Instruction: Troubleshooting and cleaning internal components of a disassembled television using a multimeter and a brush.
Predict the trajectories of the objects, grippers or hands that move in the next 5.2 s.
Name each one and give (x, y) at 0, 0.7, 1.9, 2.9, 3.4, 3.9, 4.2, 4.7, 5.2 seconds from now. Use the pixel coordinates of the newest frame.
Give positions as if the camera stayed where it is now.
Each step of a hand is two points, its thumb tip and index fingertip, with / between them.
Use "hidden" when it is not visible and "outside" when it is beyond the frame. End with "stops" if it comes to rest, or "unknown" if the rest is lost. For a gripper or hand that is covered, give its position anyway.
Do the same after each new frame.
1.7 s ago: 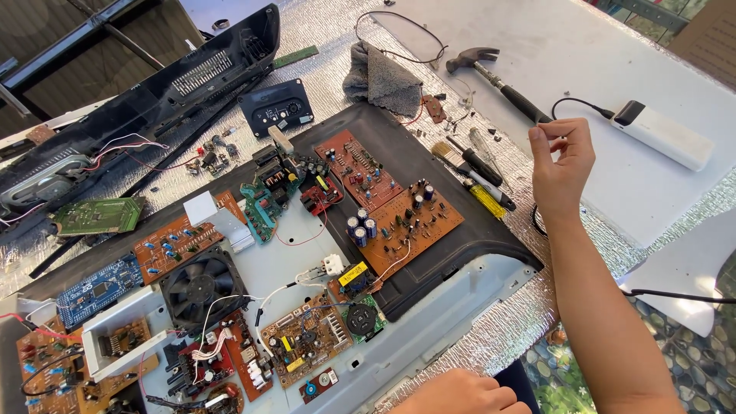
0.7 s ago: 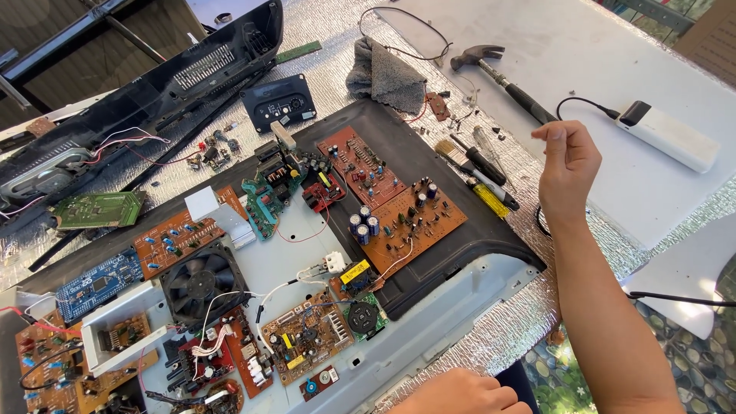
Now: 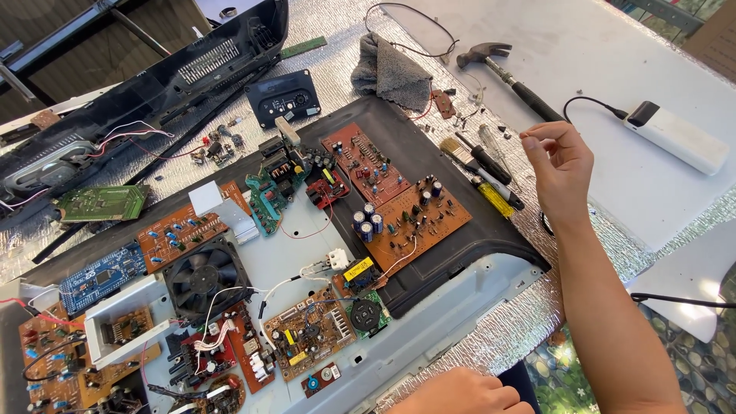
short white wire: hidden hidden (493, 159) (506, 175) (497, 157) stops
right hand: (522, 142)/(528, 137) (512, 149)/(512, 146) (495, 160)/(497, 156) (526, 144)/(513, 172) (506, 155)/(507, 146) (523, 143)/(510, 174) (521, 145)/(513, 156) (507, 152)/(497, 160) (520, 149)/(511, 169)

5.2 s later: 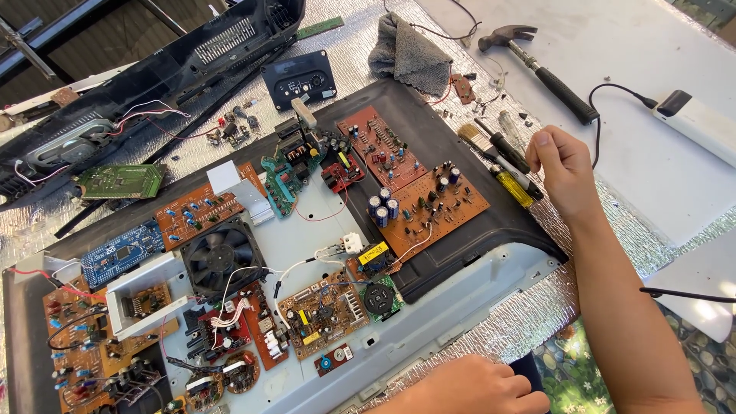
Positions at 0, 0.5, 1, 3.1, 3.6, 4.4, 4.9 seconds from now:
right hand: (540, 136)/(530, 157) (517, 146)/(527, 142) (543, 133)/(532, 171) (571, 327)/(549, 344) (519, 337)/(530, 335) (522, 326)/(530, 333) (524, 323)/(532, 330)

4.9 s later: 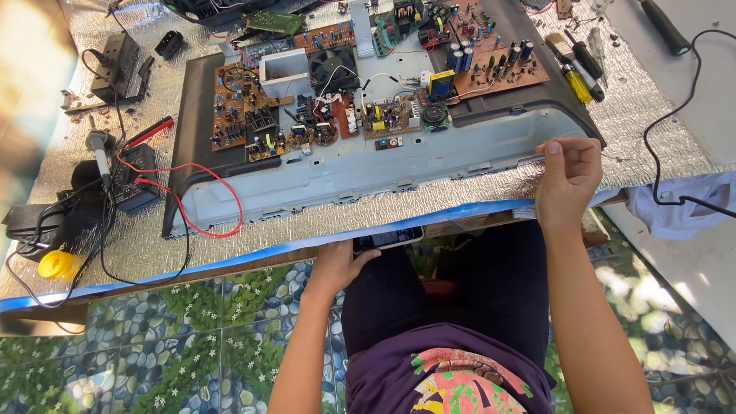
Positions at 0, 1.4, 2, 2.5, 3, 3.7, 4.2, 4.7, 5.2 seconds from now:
left hand: (378, 250)/(356, 222) (378, 233)/(366, 246) (408, 281)/(409, 273) (438, 280)/(434, 263) (440, 277)/(437, 269) (440, 278)/(436, 268) (440, 277)/(437, 265) stops
right hand: (553, 141)/(558, 147) (570, 142)/(552, 150) (574, 150)/(556, 171) (559, 156)/(549, 164) (571, 153)/(556, 168) (584, 145)/(557, 164) (584, 143)/(568, 158) (589, 140)/(566, 178) (581, 146)/(572, 149)

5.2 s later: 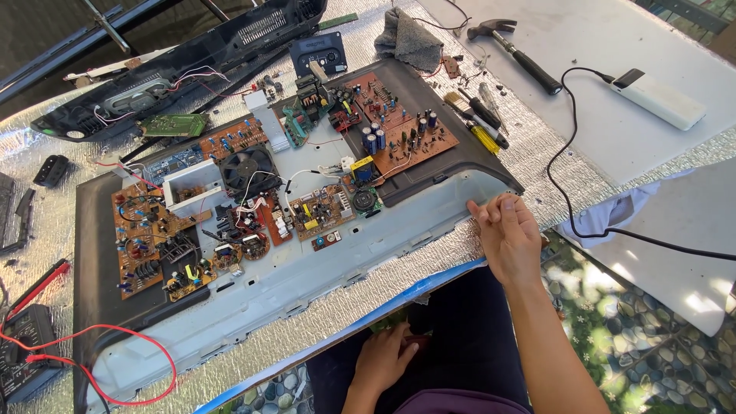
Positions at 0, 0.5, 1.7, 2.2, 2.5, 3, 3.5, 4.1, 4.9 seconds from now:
short white wire: hidden hidden hidden hidden hidden (489, 166) (479, 146) (490, 151) hidden
right hand: (508, 200)/(500, 204) (526, 193)/(507, 214) (522, 198)/(505, 214) (522, 202)/(510, 213) (511, 187)/(511, 188) (511, 147)/(513, 163) (496, 146)/(501, 150) (502, 148)/(507, 168) (506, 148)/(510, 161)

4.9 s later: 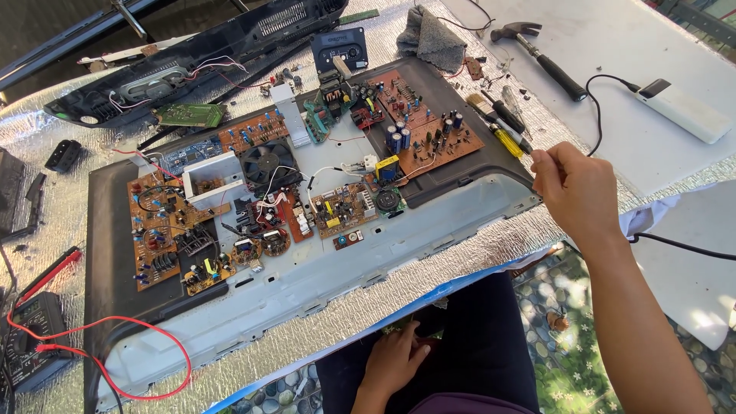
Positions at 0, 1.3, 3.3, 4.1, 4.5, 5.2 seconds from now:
short white wire: hidden hidden hidden (341, 117) (339, 144) (341, 154)
left hand: (425, 348)/(415, 326) (422, 356)/(415, 334) (429, 393)/(430, 401) (281, 143)/(273, 140) (296, 163)/(291, 158) (323, 176)/(313, 178)
right hand: (538, 156)/(541, 170) (502, 257)/(492, 283) (477, 353)/(471, 345) (375, 115)/(374, 101) (395, 135)/(392, 126) (376, 152)/(373, 129)

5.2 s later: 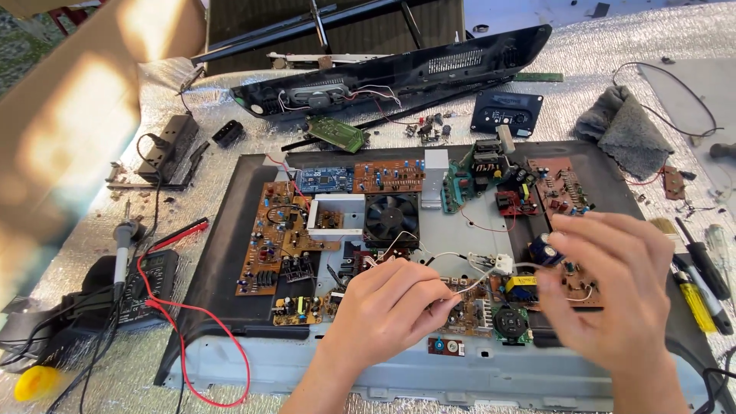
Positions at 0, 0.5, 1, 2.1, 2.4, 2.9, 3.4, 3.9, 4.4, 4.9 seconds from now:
short white wire: (485, 277) (468, 301) (469, 303) (474, 306) (473, 307) (472, 306) (472, 306) (474, 307) (465, 311) (466, 316)
left hand: (451, 290)/(442, 293) (459, 298)/(449, 298) (460, 302)/(454, 297) (463, 316)/(466, 304) (463, 317)/(467, 308) (465, 313)/(466, 306) (464, 315)/(465, 306) (461, 315)/(463, 307) (456, 315)/(462, 308) (453, 319)/(457, 315)
right hand: (526, 281)/(536, 259) (480, 311)/(474, 297) (485, 304)/(483, 301) (479, 310)/(480, 311) (479, 311)/(481, 313) (478, 309)/(479, 311) (479, 310)/(481, 310) (478, 311)/(478, 312) (472, 311)/(475, 313) (467, 317)/(470, 321)

